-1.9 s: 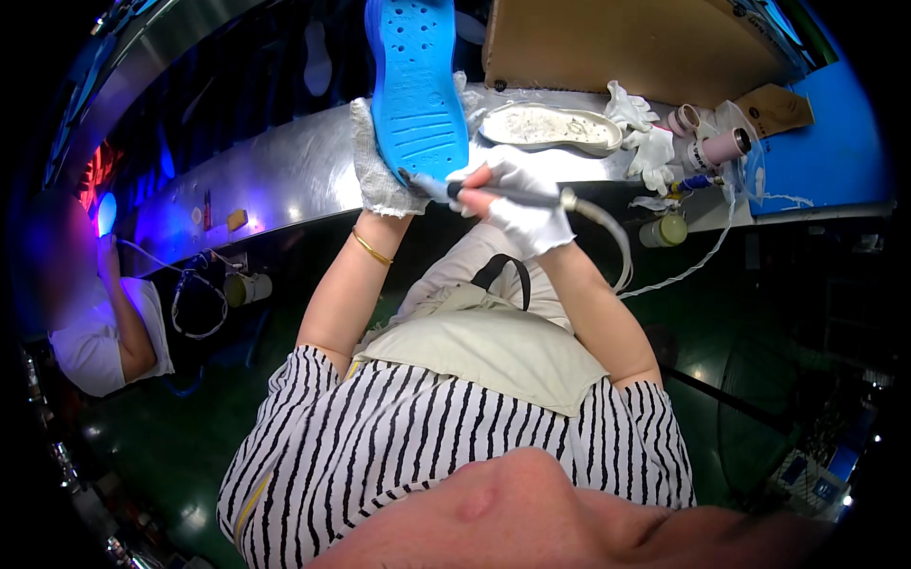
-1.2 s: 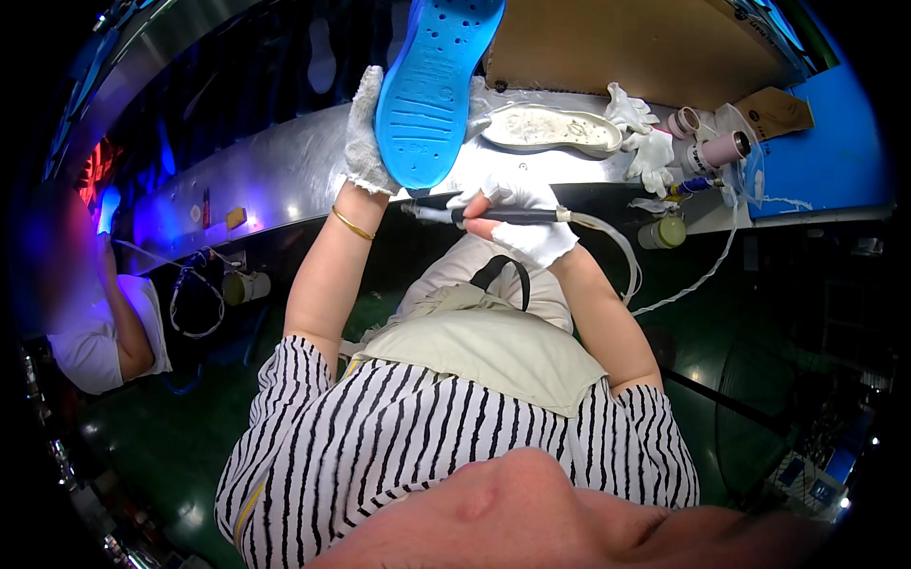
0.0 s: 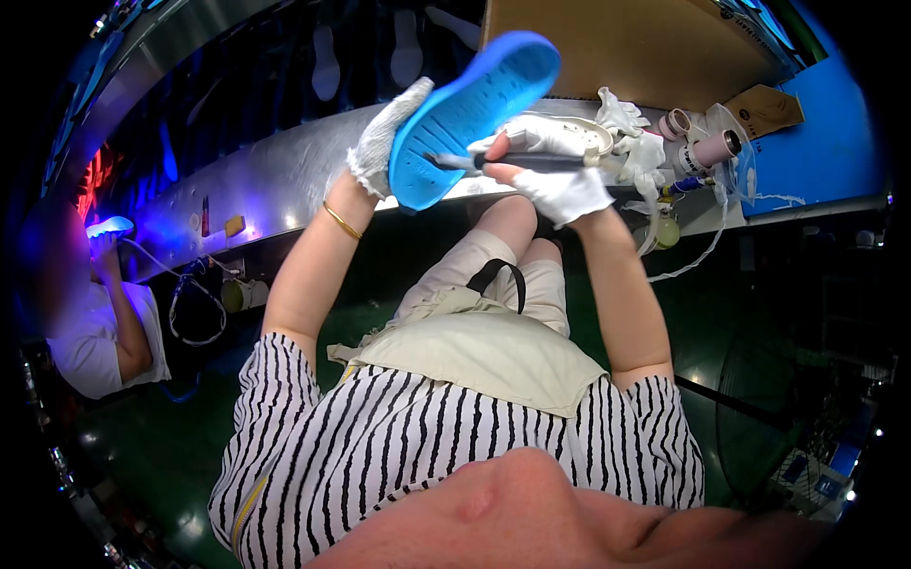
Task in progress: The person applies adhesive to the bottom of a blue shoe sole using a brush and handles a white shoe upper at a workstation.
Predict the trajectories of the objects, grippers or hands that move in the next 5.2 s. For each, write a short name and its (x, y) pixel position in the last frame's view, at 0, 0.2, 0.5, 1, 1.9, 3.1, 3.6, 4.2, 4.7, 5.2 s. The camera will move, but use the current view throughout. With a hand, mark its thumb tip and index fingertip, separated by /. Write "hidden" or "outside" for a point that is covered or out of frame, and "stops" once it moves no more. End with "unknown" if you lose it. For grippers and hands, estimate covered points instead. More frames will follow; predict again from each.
black glue brush with hose: (505, 161) (473, 208) (481, 185) (475, 170) (534, 169) (548, 143) (541, 168) (512, 169) (489, 238) (503, 212)
blue shoe sole: (467, 117) (441, 103) (447, 113) (446, 123) (414, 88) hidden hidden hidden hidden hidden
blue shoe sole: hidden hidden hidden hidden hidden outside (427, 222) (463, 202) (441, 219) (435, 165)
left hand: (419, 82)/(459, 106) (387, 93)/(452, 93) (400, 111)/(448, 105) (400, 128)/(454, 119) (372, 70)/(420, 68) unknown
right hand: (491, 175)/(495, 160) (451, 218)/(454, 202) (464, 186)/(468, 176) (443, 174)/(454, 159) (526, 175)/(516, 168) (524, 146)/(532, 133) (525, 169)/(539, 153) (486, 176)/(497, 155) (469, 241)/(479, 230) (483, 221)/(489, 210)

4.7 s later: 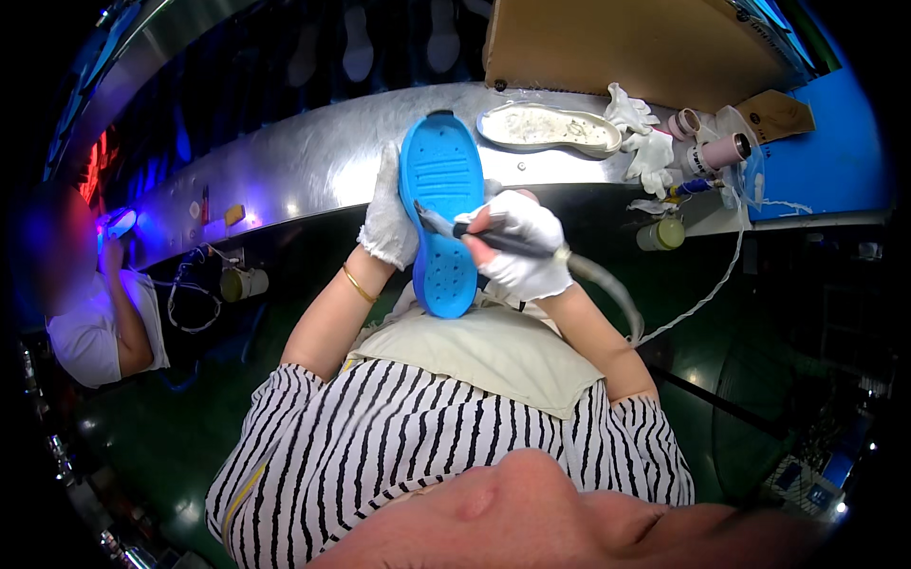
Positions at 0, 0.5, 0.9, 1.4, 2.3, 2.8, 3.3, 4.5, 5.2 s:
black glue brush with hose: (491, 236) (507, 209) (486, 201) (499, 188) (506, 153) (522, 141) (498, 172) (525, 161) (502, 175)
blue shoe sole: (443, 213) (438, 158) (391, 108) (436, 93) (444, 116) (387, 121) (460, 174) (439, 100) (432, 84)
left hand: (382, 147)/(455, 151) (374, 145)/(468, 134) (313, 130)/(425, 72) (371, 114)/(454, 75) (449, 66)/(453, 82) (333, 77)/(406, 85) (418, 125)/(473, 125) (357, 103)/(442, 79) (359, 88)/(439, 68)
right hand: (471, 238)/(481, 227) (486, 218)/(492, 207) (471, 209)/(475, 195) (486, 206)/(482, 196) (497, 174)/(491, 169) (500, 150)/(514, 133) (475, 160)/(491, 143) (502, 165)/(507, 153) (479, 188)/(482, 175)

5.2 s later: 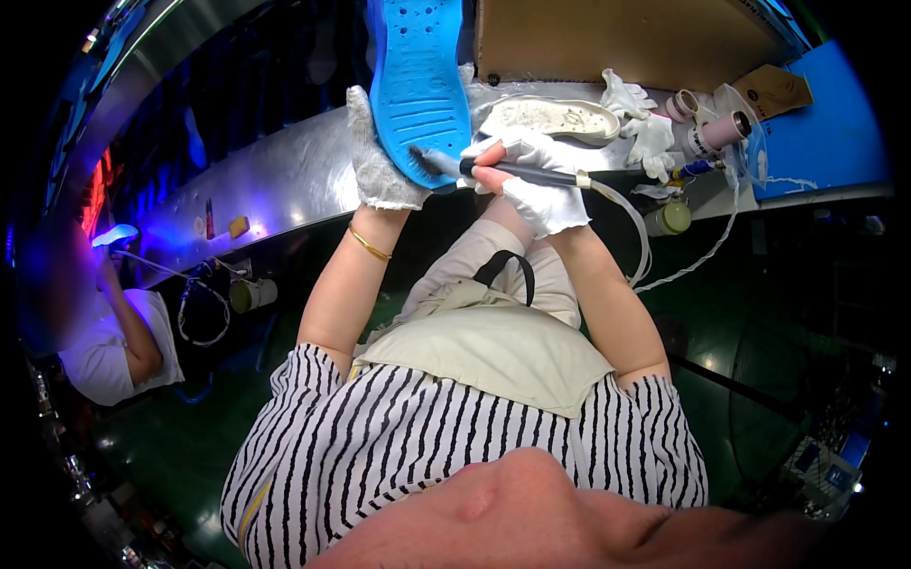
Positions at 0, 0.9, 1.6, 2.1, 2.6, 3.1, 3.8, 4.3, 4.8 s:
black glue brush with hose: (498, 168) (492, 168) (511, 152) (484, 192) (499, 149) (548, 80) (526, 158) (474, 155) (572, 123)
blue shoe sole: (421, 83) (437, 75) (485, 116) (447, 87) (448, 105) (456, 112) (430, 102) (421, 102) outside
left hand: (349, 92)/(427, 66) (371, 59)/(435, 63) (461, 67)/(479, 102) (387, 80)/(452, 76) (400, 107)/(449, 96) (410, 109)/(469, 97) (378, 97)/(443, 90) (363, 95)/(424, 86) unknown
right hand: (475, 183)/(478, 170) (483, 179)/(483, 168) (501, 170)/(496, 164) (464, 196)/(466, 185) (470, 159)/(476, 147) (519, 78)/(527, 71) (518, 155)/(513, 147) (464, 157)/(469, 142) (547, 130)/(567, 113)

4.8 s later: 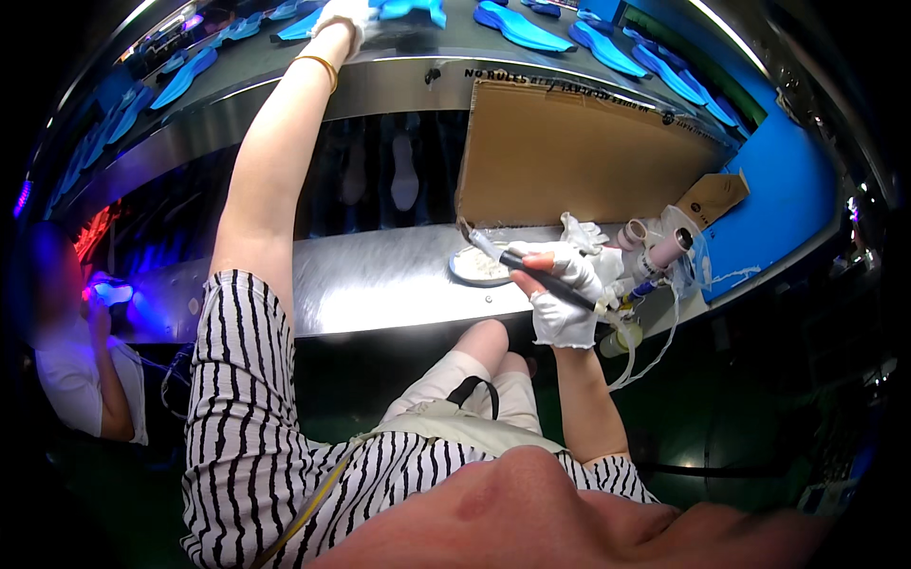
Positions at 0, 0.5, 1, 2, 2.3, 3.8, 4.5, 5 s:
black glue brush with hose: (532, 272) (536, 274) (524, 272) (514, 277) (522, 292) (461, 354) (465, 350) (474, 325)
blue shoe sole: (407, 10) (426, 19) (426, 19) hidden hidden hidden hidden hidden
blue shoe sole: (299, 27) (299, 27) (290, 26) (298, 147) (321, 255) (434, 326) (419, 286) (395, 252)
left hand: outside (347, 40)/(343, 15) (304, 49)/(294, 55) (272, 51)/(275, 27) (239, 119)/(257, 174) (379, 271)/(444, 276) (356, 272)/(435, 251) (338, 244)/(409, 203)
right hand: (514, 277)/(529, 264) (522, 279)/(534, 266) (504, 283)/(516, 265) (500, 284)/(510, 268) (514, 297)/(524, 282) (449, 351)/(455, 341) (455, 354)/(458, 343) (460, 334)/(463, 325)

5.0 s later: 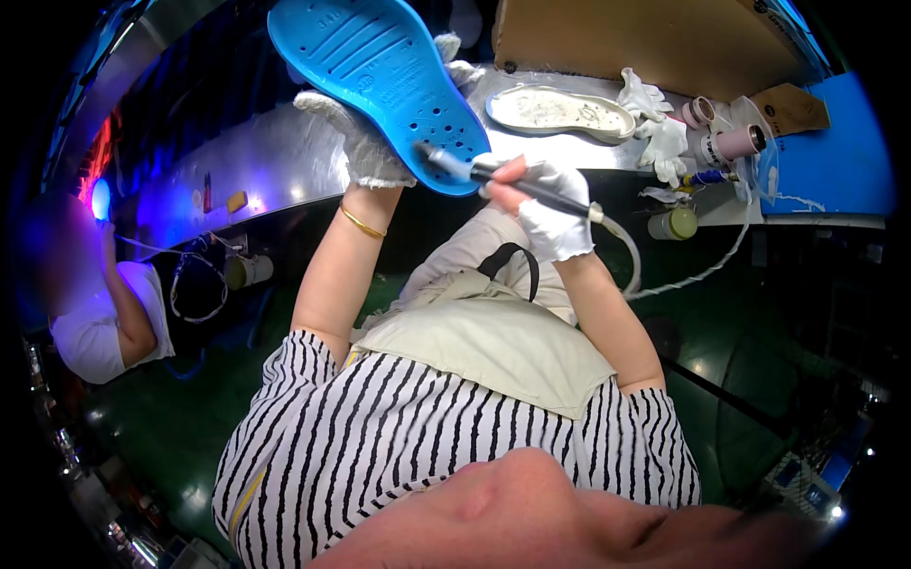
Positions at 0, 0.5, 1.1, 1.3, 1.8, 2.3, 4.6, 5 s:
black glue brush with hose: (510, 182) (504, 183) (507, 160) (515, 166) (547, 131) (508, 163) (516, 173) (498, 166)
blue shoe sole: (387, 85) (454, 82) (458, 108) (453, 109) (376, 91) (476, 167) (445, 65) (495, 93)
left hand: (317, 93)/(416, 28) (368, 81)/(467, 42) (469, 43)/(480, 68) (470, 45)/(478, 75) (298, 37)/(387, 24) (427, 112)/(482, 111) (376, 45)/(447, 49) (449, 52)/(479, 82)
right hand: (492, 194)/(496, 182) (495, 200)/(492, 189) (496, 181)/(492, 172) (503, 182)/(498, 171) (526, 137)/(536, 118) (490, 153)/(504, 136) (497, 189)/(506, 177) (489, 183)/(484, 172)

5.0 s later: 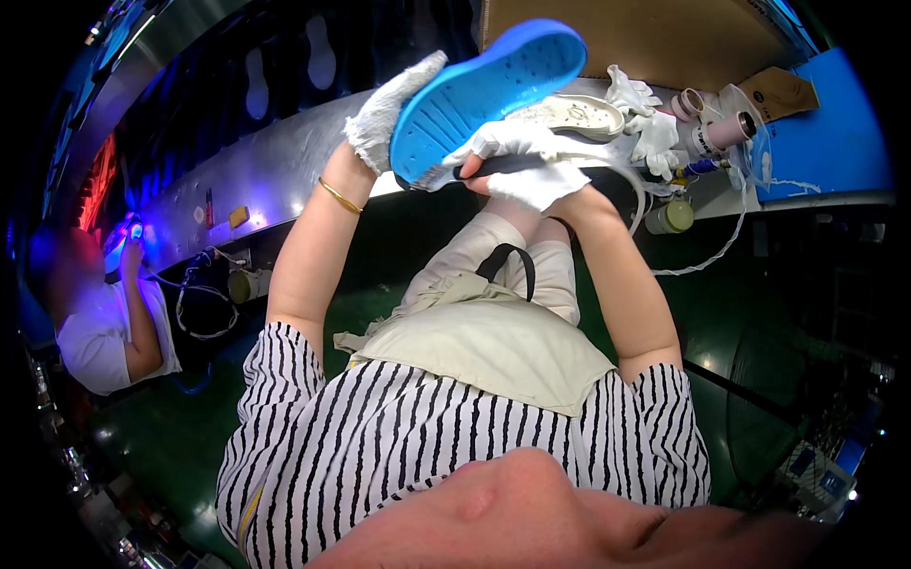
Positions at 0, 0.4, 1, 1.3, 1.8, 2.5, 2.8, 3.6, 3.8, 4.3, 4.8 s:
black glue brush with hose: (487, 166) (523, 153) (522, 128) (494, 142) (537, 91) (587, 129) (552, 128) (545, 161) (533, 143) (511, 153) (504, 224)
blue shoe sole: (481, 97) (478, 118) (458, 96) (456, 103) (445, 94) hidden hidden hidden hidden hidden hidden
blue shoe sole: hidden hidden hidden hidden hidden outside outside (435, 217) (451, 207) (467, 182) (448, 212)
left hand: (434, 60)/(466, 87) (452, 68)/(474, 100) (402, 89)/(459, 84) (398, 103)/(457, 94) (387, 76)/(457, 78) outside outside (354, 121)/(448, 119) (369, 128)/(465, 118) (389, 118)/(458, 112) (379, 141)/(463, 144)
right hand: (479, 184)/(474, 173) (513, 171)/(506, 163) (486, 140)/(495, 124) (478, 141)/(486, 126) (514, 104)/(517, 93) (556, 130)/(567, 116) (526, 135)/(539, 118) (521, 163)/(539, 146) (506, 145)/(522, 130) (480, 157)/(494, 142) (481, 224)/(491, 214)

